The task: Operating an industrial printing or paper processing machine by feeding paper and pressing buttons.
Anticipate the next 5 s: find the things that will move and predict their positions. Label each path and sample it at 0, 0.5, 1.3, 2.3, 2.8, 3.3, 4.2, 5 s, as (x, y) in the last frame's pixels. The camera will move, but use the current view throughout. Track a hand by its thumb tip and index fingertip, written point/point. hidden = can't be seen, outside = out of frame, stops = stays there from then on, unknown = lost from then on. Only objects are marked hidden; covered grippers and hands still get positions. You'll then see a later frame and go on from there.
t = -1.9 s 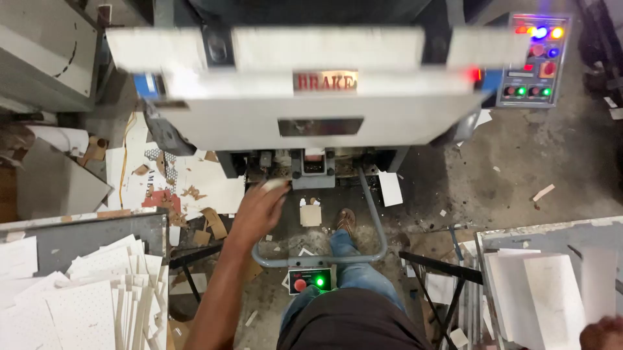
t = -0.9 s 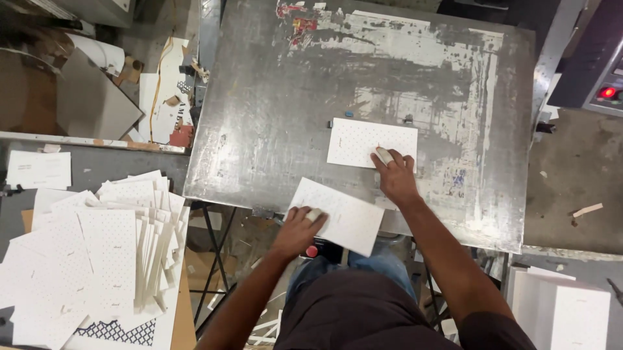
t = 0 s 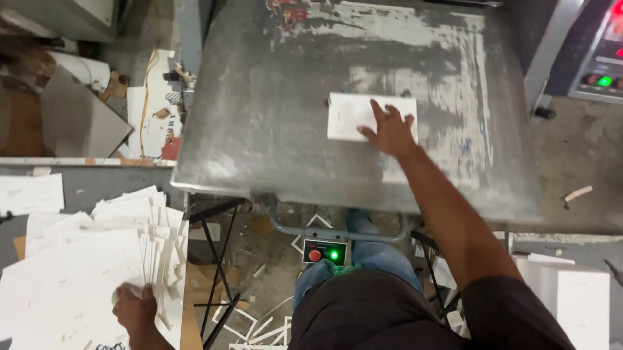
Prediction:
white dotted paper card: (102, 272) (128, 262) (128, 262) (128, 262) (128, 262) hidden hidden hidden
white dotted paper card: (372, 119) hidden hidden (373, 156) (299, 204) outside (123, 269) (123, 269)
white dotted paper card: (583, 311) (583, 311) (597, 297) (417, 124) (369, 135) (365, 136) hidden hidden
white dotted paper card: hidden hidden hidden (597, 312) (597, 312) (597, 312) (597, 312) (609, 319)
left hand: (144, 284)/(128, 286) (144, 269)/(123, 268) (215, 217)/(204, 204) (369, 204)/(359, 169) (282, 229)/(293, 213) (93, 272)/(80, 258) (280, 248)/(283, 236) (294, 226)/(299, 213)
right hand: (361, 129)/(376, 101) (496, 191)/(505, 185) (612, 331)/(606, 336) (422, 151)/(415, 139) (379, 158)/(367, 144) (363, 157)/(370, 127) (491, 216)/(504, 209) (565, 324)/(566, 327)

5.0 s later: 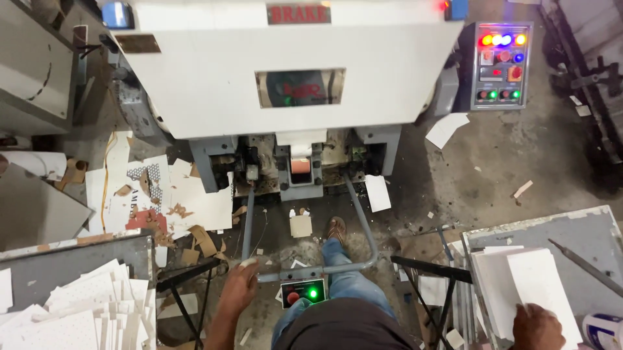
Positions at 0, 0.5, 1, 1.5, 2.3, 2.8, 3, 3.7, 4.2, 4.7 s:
white dotted paper card: hidden (307, 121) (306, 222) (210, 253) outside outside stops
white dotted paper card: (543, 292) (495, 202) (303, 181) (283, 173) (274, 114) hidden hidden hidden (291, 159) (276, 238)
white dotted paper card: hidden hidden (498, 277) (498, 277) (498, 277) (498, 277) (528, 292) (555, 265) (361, 146) (280, 173)
left hand: (254, 277)/(257, 263) (306, 183)/(308, 162) (312, 263)/(299, 230) (199, 293)/(203, 262) outside (124, 344)/(105, 338) (158, 317)/(145, 308) (211, 246)/(211, 234) (312, 193)/(302, 166) (274, 271)/(282, 250)
right hand: (527, 309)/(529, 312) (513, 230)/(506, 219) (336, 201)/(322, 188) (318, 196)/(306, 186) (301, 143)/(304, 119) (468, 258)/(508, 247) (508, 303)/(528, 305) (573, 295)/(567, 301) (417, 158)/(423, 157) (310, 197)/(303, 187)

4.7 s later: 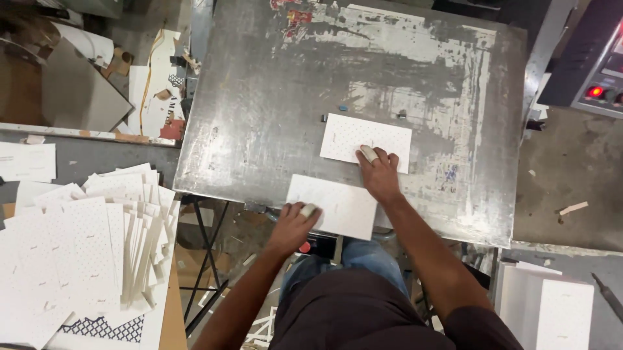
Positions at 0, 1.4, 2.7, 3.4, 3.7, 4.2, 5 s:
white dotted paper card: (331, 206) hidden (92, 253) (92, 253) (92, 253) hidden hidden
white dotted paper card: (366, 143) hidden hidden (373, 162) (337, 210) (127, 202) (83, 243)
white dotted paper card: (565, 315) (565, 315) (557, 326) (593, 247) (395, 154) (367, 138) hidden
left hand: (305, 226)/(318, 209) (187, 240)/(177, 228) (303, 182)/(313, 170) (369, 208)/(361, 170) (310, 222)/(327, 208) (107, 250)/(112, 231) (155, 248)/(136, 240)
right hand: (363, 166)/(359, 153) (421, 114)/(432, 98) (526, 340)/(547, 334) (589, 282)/(589, 279) (405, 174)/(401, 162) (372, 163)/(364, 150) (454, 168)/(458, 163)

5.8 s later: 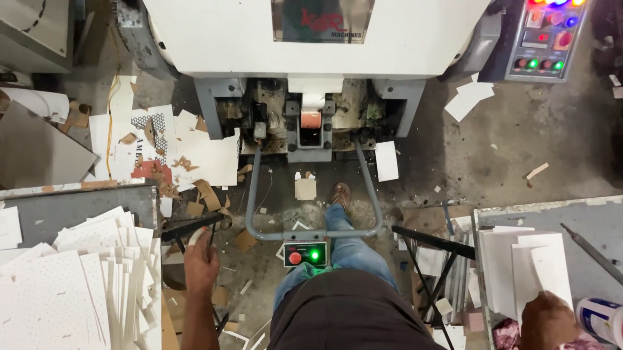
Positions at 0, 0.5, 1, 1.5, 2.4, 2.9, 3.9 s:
white dotted paper card: hidden hidden (327, 144) (276, 208) (65, 303) (55, 300) (55, 300)
white dotted paper card: (551, 275) (539, 283) (422, 137) (319, 138) (316, 89) hidden hidden
white dotted paper card: hidden hidden (542, 272) (542, 272) (542, 272) (542, 272) (582, 267)
left hand: (212, 247)/(207, 232) (262, 201)/(268, 185) (339, 190)/(325, 158) (273, 240)/(282, 222) (116, 329)/(108, 331) unknown
right hand: (538, 295)/(539, 304) (557, 303)/(562, 309) (440, 169)/(434, 154) (333, 164)/(325, 152) (318, 128)/(322, 106) (481, 236)/(507, 234) (575, 293)/(580, 291)

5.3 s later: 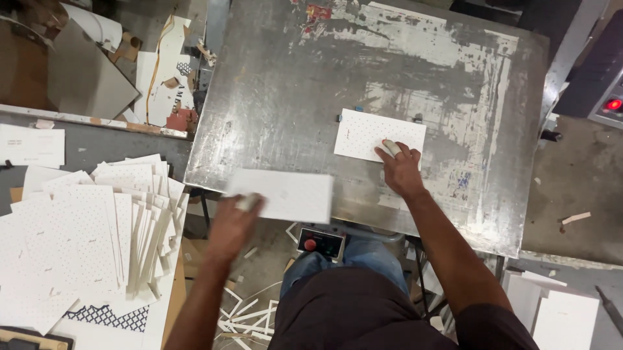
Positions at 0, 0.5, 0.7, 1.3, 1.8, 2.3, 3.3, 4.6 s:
white dotted paper card: (279, 195) (72, 228) (78, 237) (100, 231) (100, 231) (100, 231) (100, 231) hidden
white dotted paper card: (380, 139) (391, 130) (409, 87) hidden hidden hidden (328, 206) (102, 241)
white dotted paper card: hidden hidden hidden (570, 340) (571, 339) outside (381, 137) hidden
left hand: (250, 215)/(261, 198) (102, 250)/(85, 239) (137, 252)/(107, 246) (196, 224)/(188, 211) (242, 210)/(238, 195) (301, 174)/(308, 163) (303, 223)/(315, 208) (171, 235)/(159, 226)
right hand: (386, 165)/(378, 150) (377, 140)/(393, 115) (400, 119)/(410, 97) (513, 316)/(581, 335) (535, 340)/(548, 345) outside (385, 163)/(379, 151) (484, 201)/(496, 193)

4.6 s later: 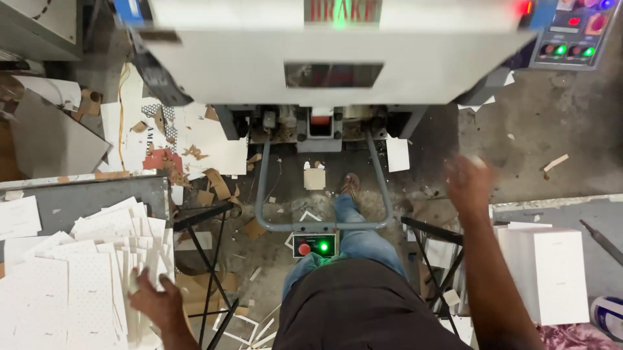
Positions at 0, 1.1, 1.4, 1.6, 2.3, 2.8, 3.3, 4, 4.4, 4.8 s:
white dotted paper card: hidden hidden (348, 39) (344, 108) (299, 206) (58, 279) (66, 291) hidden hidden hidden
white dotted paper card: (562, 277) (601, 227) (564, 130) (461, 96) (339, 129) (339, 130) (350, 46) hidden hidden hidden
white dotted paper card: hidden (559, 272) (559, 272) (559, 272) (559, 272) (559, 272) (559, 272) (577, 267) (575, 265) outside
left hand: (161, 277)/(146, 270) (261, 199)/(263, 183) (331, 125)/(336, 103) (347, 147)/(339, 117) (275, 228)/(285, 208) (69, 317)/(74, 310) (122, 305)/(97, 313) (227, 232)/(219, 221) (233, 223)/(228, 210) (281, 165)/(285, 147)
right hand: (450, 169)/(458, 158) (610, 269)/(606, 265) (563, 183)/(560, 170) (477, 129)/(479, 123) (357, 154)/(345, 143) (338, 156)/(340, 129) (391, 110)/(398, 91) (551, 290)/(550, 292) (586, 300)/(579, 301) outside

